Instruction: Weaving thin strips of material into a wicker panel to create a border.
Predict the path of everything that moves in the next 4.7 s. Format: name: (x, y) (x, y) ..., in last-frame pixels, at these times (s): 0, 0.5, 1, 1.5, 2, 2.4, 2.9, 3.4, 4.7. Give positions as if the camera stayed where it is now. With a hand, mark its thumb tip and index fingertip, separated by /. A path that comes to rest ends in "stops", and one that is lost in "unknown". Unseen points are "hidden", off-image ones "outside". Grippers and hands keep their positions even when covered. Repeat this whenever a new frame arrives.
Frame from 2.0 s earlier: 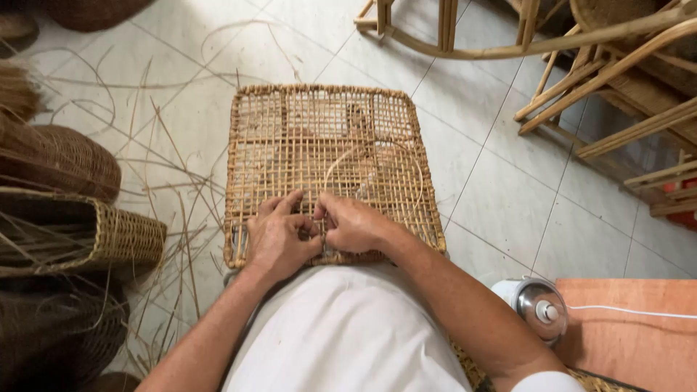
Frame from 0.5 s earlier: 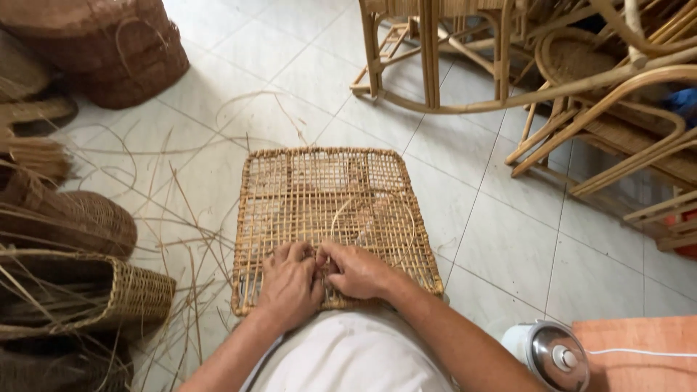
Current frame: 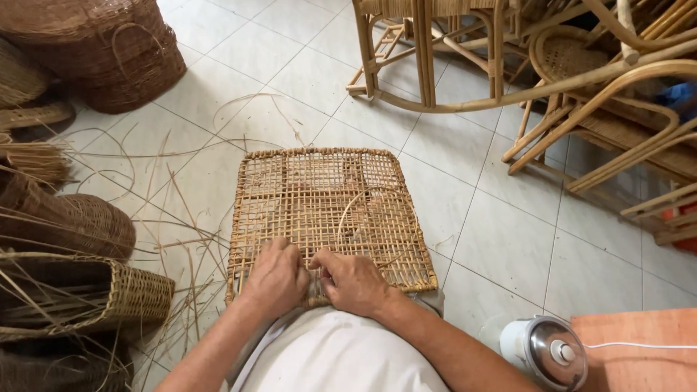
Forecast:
long thin rattan strip: (348, 207) (360, 233) (374, 280) (384, 273) (387, 273) (363, 254) (372, 242) (383, 240) (316, 270)
left hand: (300, 272)/(295, 270) (251, 260)/(250, 261) (246, 248)/(245, 249) (248, 252)/(245, 246) (242, 253)/(239, 246) (243, 253)/(241, 245) (140, 242)/(119, 232) (297, 296)/(297, 273) (287, 286)/(279, 283)
right hand: (325, 280)/(316, 266) (361, 259)/(358, 246) (408, 253)/(423, 229) (443, 222)/(423, 190) (411, 279)/(384, 246) (344, 275)/(324, 258) (354, 250)/(362, 274) (352, 251)/(361, 275) (342, 276)/(343, 265)

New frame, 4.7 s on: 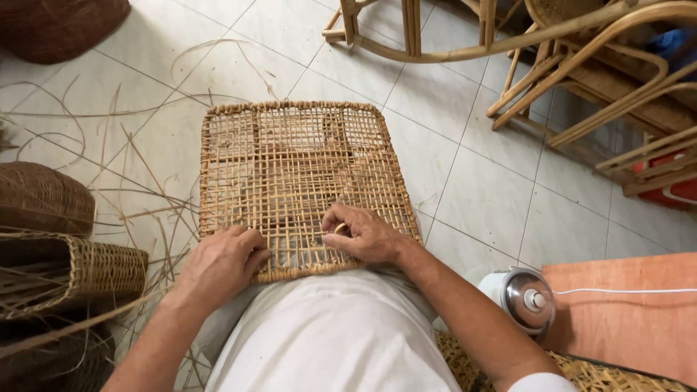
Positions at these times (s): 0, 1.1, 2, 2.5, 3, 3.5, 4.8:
long thin rattan strip: (296, 236) (314, 234) (321, 228) (320, 220) (325, 233) (325, 233) (293, 239)
left hand: (266, 254)/(257, 252) (306, 257)/(299, 254) (305, 240)/(301, 235) (307, 246)/(302, 241) (312, 240)/(309, 236) (310, 241)/(309, 239) (274, 244)/(267, 241)
right hand: (324, 242)/(325, 230) (338, 243)/(333, 235) (339, 235)/(333, 237) (346, 224)/(335, 221) (347, 240)/(341, 233) (346, 237)/(341, 233) (315, 240)/(319, 233)

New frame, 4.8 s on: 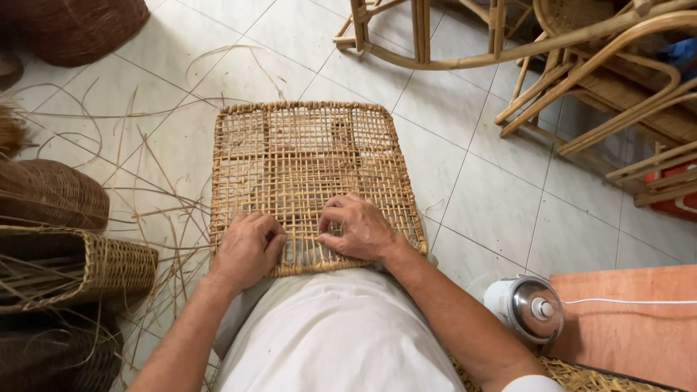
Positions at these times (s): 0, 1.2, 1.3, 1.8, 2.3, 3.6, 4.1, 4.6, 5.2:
square woven wicker panel: (313, 184) (317, 185) (316, 184) (319, 183) (323, 172) (311, 182) stops
long thin rattan strip: (302, 236) (312, 226) (312, 225) (314, 229) (310, 229) (310, 233) (308, 232) (308, 233) (327, 232)
left hand: (283, 241)/(277, 238) (303, 224)/(293, 218) (302, 224)/(294, 218) (304, 227)/(293, 218) (301, 221)/(290, 210) (298, 235)/(284, 228) (297, 231)/(284, 228) (296, 230)/(285, 225) (282, 246)/(281, 230)
right hand: (323, 238)/(327, 231) (323, 234)/(330, 228) (323, 234)/(330, 228) (325, 237)/(330, 230) (320, 235)/(323, 226) (323, 234)/(322, 230) (322, 235)/(322, 230) (319, 236)/(319, 231) (381, 228)/(372, 219)

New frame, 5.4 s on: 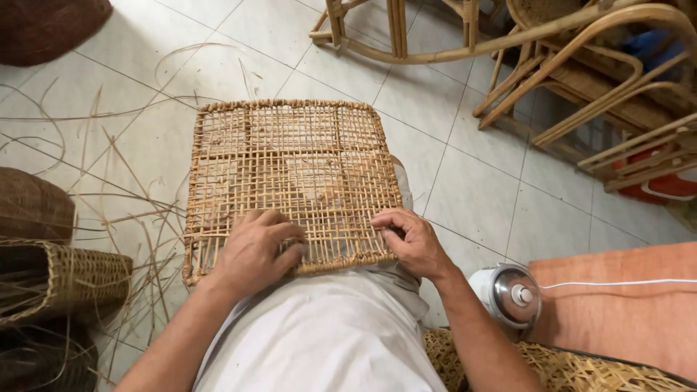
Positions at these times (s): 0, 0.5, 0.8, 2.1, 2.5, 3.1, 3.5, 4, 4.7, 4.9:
square woven wicker panel: (292, 184) (292, 188) (288, 189) (295, 189) (300, 196) (294, 188) (293, 190) (291, 190) (291, 189) (290, 196)
long thin rattan strip: (335, 236) (343, 239) (341, 237) (375, 235) (384, 233) (345, 241) (335, 243) (286, 248) stops
left hand: (302, 250)/(303, 240) (324, 242)/(316, 240) (320, 243)/(312, 242) (365, 233)/(355, 236) (358, 238)/(356, 242) (298, 253)/(299, 243) (285, 258)/(286, 246) (250, 264)/(241, 244) (231, 257)/(187, 225) (239, 264)/(196, 229)
right hand: (382, 234)/(369, 227) (363, 242)/(361, 229) (360, 240)/(357, 233) (384, 239)/(386, 234) (411, 234)/(402, 225) (400, 238)/(395, 234) (395, 235)/(391, 229) (336, 248)/(331, 241) (396, 219)/(412, 193) (380, 215)/(398, 193)

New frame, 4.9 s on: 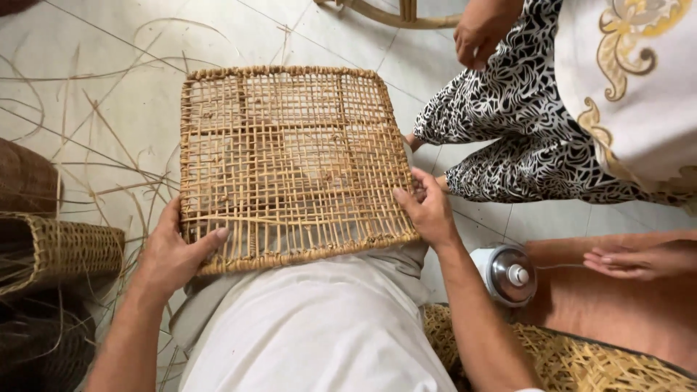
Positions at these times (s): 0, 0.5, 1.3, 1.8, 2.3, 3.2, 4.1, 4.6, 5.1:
square woven wicker panel: (292, 167) (300, 171) (301, 162) (303, 166) (302, 166) (298, 161) (312, 160) stops
long thin rattan strip: (294, 222) (308, 229) (323, 222) (342, 216) (350, 218) (358, 218) (362, 211) stops
left hand: (238, 234)/(192, 197) (264, 243)/(256, 195) (317, 228)/(307, 228) (316, 225)/(311, 224) (324, 226)/(315, 225) (343, 218)/(336, 217) (353, 219)/(352, 211) (355, 218)/(353, 203) (353, 214)/(356, 205)
right hand: (384, 191)/(403, 169) (367, 214)/(362, 193) (330, 223)/(334, 214) (383, 203)/(370, 196) (380, 219)/(375, 210) (375, 220)/(371, 216) (357, 215)/(374, 215) (361, 209)/(369, 209) (363, 212)/(371, 204)

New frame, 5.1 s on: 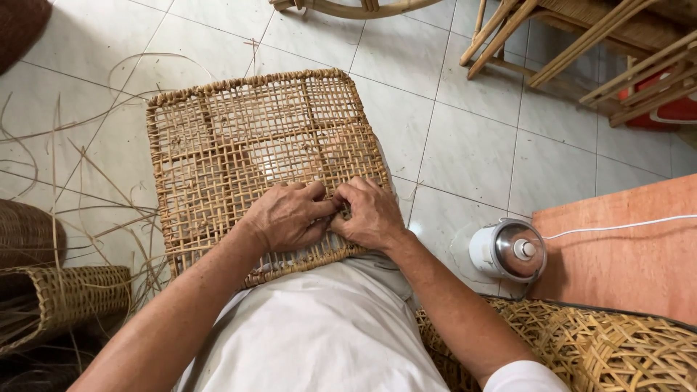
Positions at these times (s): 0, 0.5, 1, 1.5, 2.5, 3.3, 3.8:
long thin rattan strip: (333, 213) (354, 208) (357, 208) (356, 207) (257, 242) (265, 243) (267, 239)
left hand: (323, 221)/(327, 212) (323, 229)/(327, 224) (321, 231)/(331, 225) (319, 234)/(335, 222) (228, 261)/(229, 246) (243, 251)/(236, 246) (249, 219)/(243, 198)
right hand: (334, 217)/(341, 209) (387, 182)/(383, 175) (375, 187)/(372, 181) (384, 179)/(381, 171) (293, 236)/(289, 226) (295, 236)/(293, 228) (292, 229)/(290, 224)

